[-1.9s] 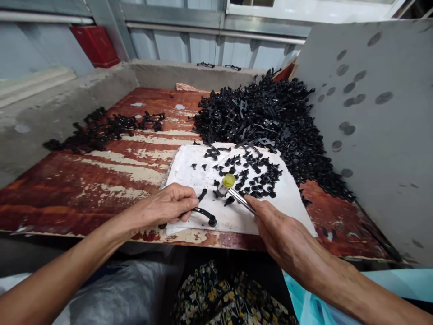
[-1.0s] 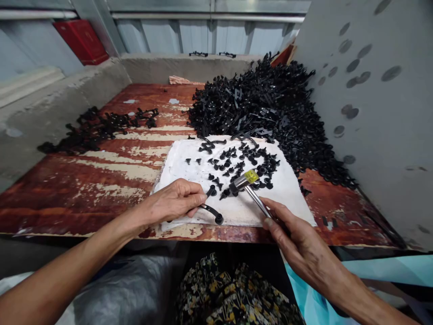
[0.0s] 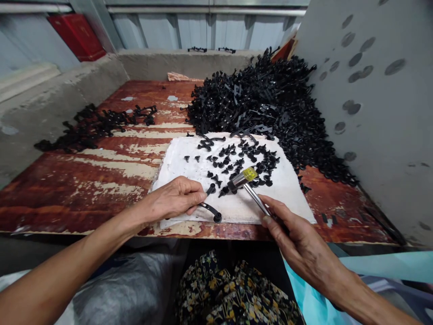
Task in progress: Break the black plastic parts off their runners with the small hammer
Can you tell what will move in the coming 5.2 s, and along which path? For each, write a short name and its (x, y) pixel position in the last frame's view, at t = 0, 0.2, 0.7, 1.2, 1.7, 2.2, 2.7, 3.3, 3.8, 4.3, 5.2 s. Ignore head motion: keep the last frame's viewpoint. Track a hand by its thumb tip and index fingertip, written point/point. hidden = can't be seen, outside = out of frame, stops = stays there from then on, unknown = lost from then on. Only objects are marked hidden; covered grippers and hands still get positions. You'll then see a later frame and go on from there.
small hammer with yellow tip: (256, 198) (255, 196) (240, 185) (229, 184) (235, 176) (241, 174) (228, 183) (236, 179) (253, 182) (305, 180) (305, 189)
black plastic branched part: (200, 204) (199, 201) (197, 202) (196, 199) (196, 199) (197, 199) (196, 200) (197, 201) (192, 190) hidden hidden
left hand: (211, 198)/(191, 210) (210, 195)/(190, 208) (208, 198)/(186, 205) (206, 198)/(187, 203) (204, 196)/(185, 203) (203, 197)/(186, 201) (203, 197)/(186, 203) (203, 197)/(186, 203) (197, 184)/(178, 191) unknown
right hand: (265, 216)/(254, 198) (266, 216)/(252, 191) (259, 207)/(238, 178) (260, 208)/(234, 180) (263, 205)/(238, 174) (263, 204)/(239, 176) (262, 208)/(235, 180) (261, 208)/(236, 180) (267, 197)/(250, 175) (307, 177)/(300, 170) (303, 182)/(298, 171)

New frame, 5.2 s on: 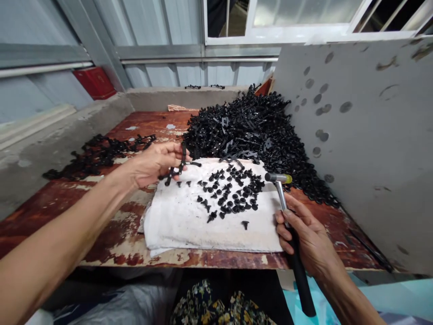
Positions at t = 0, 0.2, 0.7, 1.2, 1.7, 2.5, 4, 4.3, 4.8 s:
small hammer with yellow tip: (286, 215) (288, 217) (226, 224) (234, 218) (245, 221) stops
black plastic branched part: (182, 164) (192, 203) (197, 246) (183, 203) (186, 198) (198, 196) (187, 190) (190, 192) (188, 188)
left hand: (185, 166)/(186, 156) (194, 205)/(195, 192) (211, 247)/(205, 252) (194, 198)/(185, 205) (197, 194)/(187, 199) (209, 193)/(200, 197) (200, 185)/(190, 186) (204, 186)/(191, 188) (199, 184)/(189, 188)
right hand: (281, 209)/(280, 196) (272, 213)/(272, 212) (214, 243)/(222, 247) (228, 232)/(230, 236) (238, 233)/(236, 234) stops

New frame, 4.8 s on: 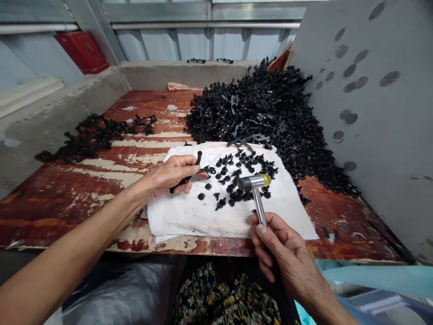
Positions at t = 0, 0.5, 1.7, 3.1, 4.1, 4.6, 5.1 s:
black plastic branched part: (193, 173) (200, 167) (185, 173) (199, 163) (182, 197) (176, 201) (176, 201)
left hand: (206, 169)/(195, 173) (209, 162)/(207, 165) (195, 167)/(186, 171) (208, 158)/(204, 160) (196, 191)/(188, 196) (193, 194)/(186, 201) (192, 193)/(186, 202)

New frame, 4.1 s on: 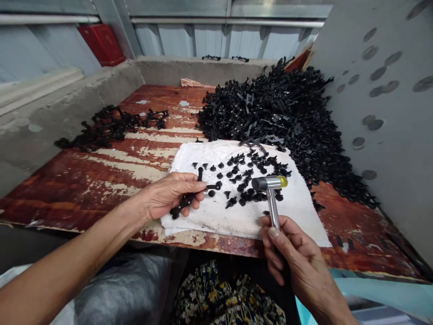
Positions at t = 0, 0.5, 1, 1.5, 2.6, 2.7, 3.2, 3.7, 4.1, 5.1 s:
small hammer with yellow tip: (273, 211) (274, 212) (273, 212) (273, 212) (260, 212) (252, 209) (226, 197) (239, 188) (228, 191) (276, 209)
black plastic branched part: (195, 191) (189, 195) (188, 195) (189, 195) (189, 193) (189, 192) (187, 195) (187, 193) (189, 192) (211, 193)
left hand: (209, 186)/(200, 191) (206, 189)/(199, 196) (203, 189)/(198, 197) (206, 189)/(198, 198) (208, 189)/(198, 194) (208, 190)/(197, 193) (208, 190)/(198, 196) (203, 189)/(195, 197) (200, 188)/(195, 197) (214, 190)/(205, 199)
right hand: (267, 226)/(260, 224) (267, 226)/(260, 224) (267, 226)/(259, 223) (266, 226)/(259, 223) (262, 229)/(251, 212) (258, 232)/(248, 201) (255, 226)/(230, 195) (259, 220)/(237, 185) (259, 222)/(236, 189) (278, 219)/(269, 198)

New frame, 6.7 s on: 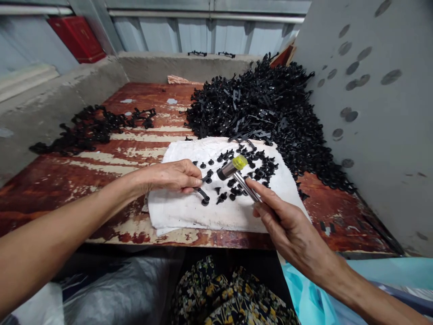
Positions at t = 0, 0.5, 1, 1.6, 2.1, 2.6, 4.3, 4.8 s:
small hammer with yellow tip: (246, 187) (232, 179) (223, 174) (234, 169) (258, 176) (289, 185) hidden hidden
black plastic branched part: (198, 189) (196, 188) (195, 189) (193, 190) (213, 192) (237, 193) hidden hidden
right hand: (258, 206)/(242, 180) (248, 197)/(228, 174) (251, 196)/(229, 172) (255, 201)/(233, 170) unknown

